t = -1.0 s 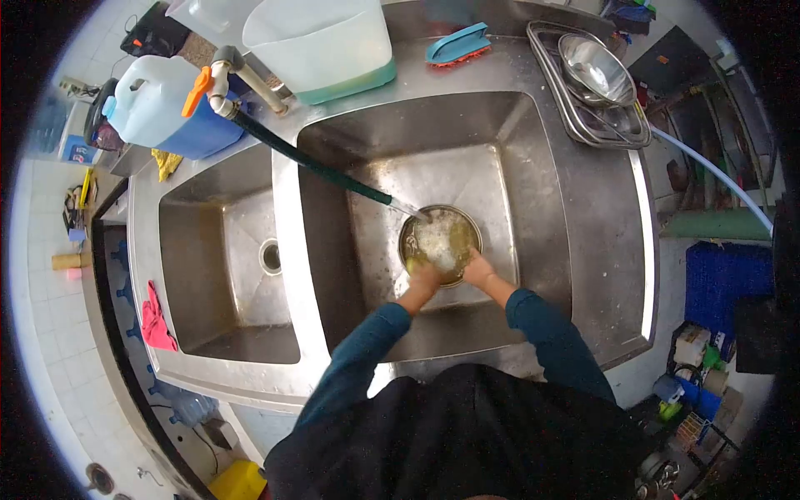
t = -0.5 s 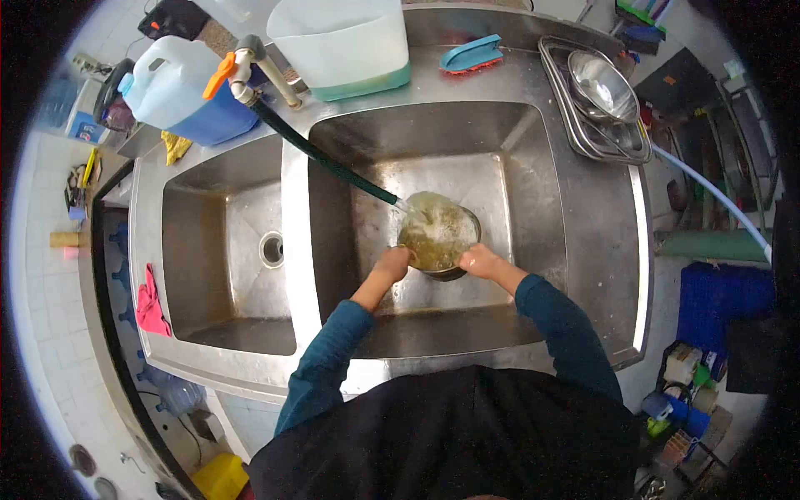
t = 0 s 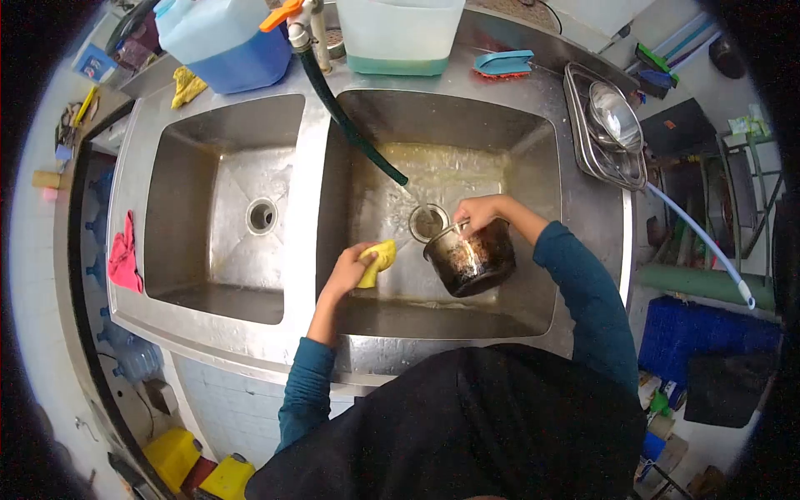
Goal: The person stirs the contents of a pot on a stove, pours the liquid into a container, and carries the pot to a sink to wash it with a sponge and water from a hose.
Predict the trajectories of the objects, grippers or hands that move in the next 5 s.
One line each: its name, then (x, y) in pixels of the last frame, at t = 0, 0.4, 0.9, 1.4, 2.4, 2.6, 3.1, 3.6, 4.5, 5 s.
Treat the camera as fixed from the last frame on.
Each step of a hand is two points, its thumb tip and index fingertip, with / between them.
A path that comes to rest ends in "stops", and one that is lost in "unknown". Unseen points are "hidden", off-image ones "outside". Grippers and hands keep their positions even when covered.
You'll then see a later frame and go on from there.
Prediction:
metal pot with blackened outside: (471, 257) (455, 240) (437, 237) (444, 247) (445, 233) (450, 231) (447, 231) (443, 229) (444, 242) (453, 243)
yellow sponge cloth: (378, 260) (432, 248) (450, 257) (462, 263) (446, 211) (424, 219) (459, 220) (466, 231) (462, 257) (459, 281)
left hand: (375, 254)/(378, 247) (426, 252)/(429, 244) (449, 267)/(446, 260) (458, 262)/(459, 257) (454, 228)/(460, 224) (439, 235)/(445, 225) (464, 223)/(465, 226) (462, 229)/(460, 227) (461, 260)/(468, 257) (466, 269)/(469, 263)
right hand: (462, 245)/(463, 236) (471, 272)/(471, 272) (463, 269)/(466, 271) (464, 279)/(462, 282) (465, 260)/(464, 262) (465, 260)/(464, 262) (466, 259)/(466, 261) (461, 261)/(462, 263) (463, 266)/(459, 259) (468, 265)/(462, 246)

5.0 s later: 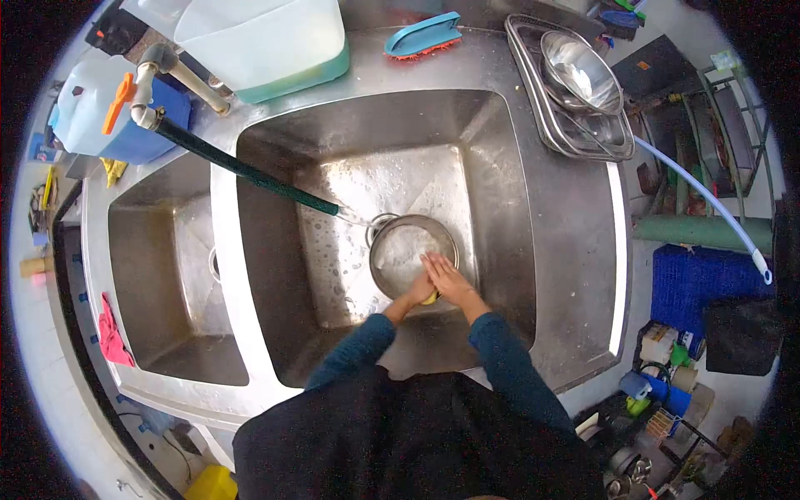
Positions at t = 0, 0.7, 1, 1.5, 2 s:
metal pot with blackened outside: (414, 257) (398, 268) (398, 271) (390, 265) (410, 297)
yellow sponge cloth: (430, 295) (361, 274) (368, 284) (381, 303) (330, 182)
left hand: (435, 282)/(439, 272) (379, 287)/(376, 277) (386, 299)/(391, 287) (392, 300)/(394, 296) (320, 169)/(334, 158)
right hand: (436, 278)/(425, 259) (437, 286)/(441, 282) (429, 299)/(432, 296) (418, 297)/(418, 291) (416, 265)/(417, 271)

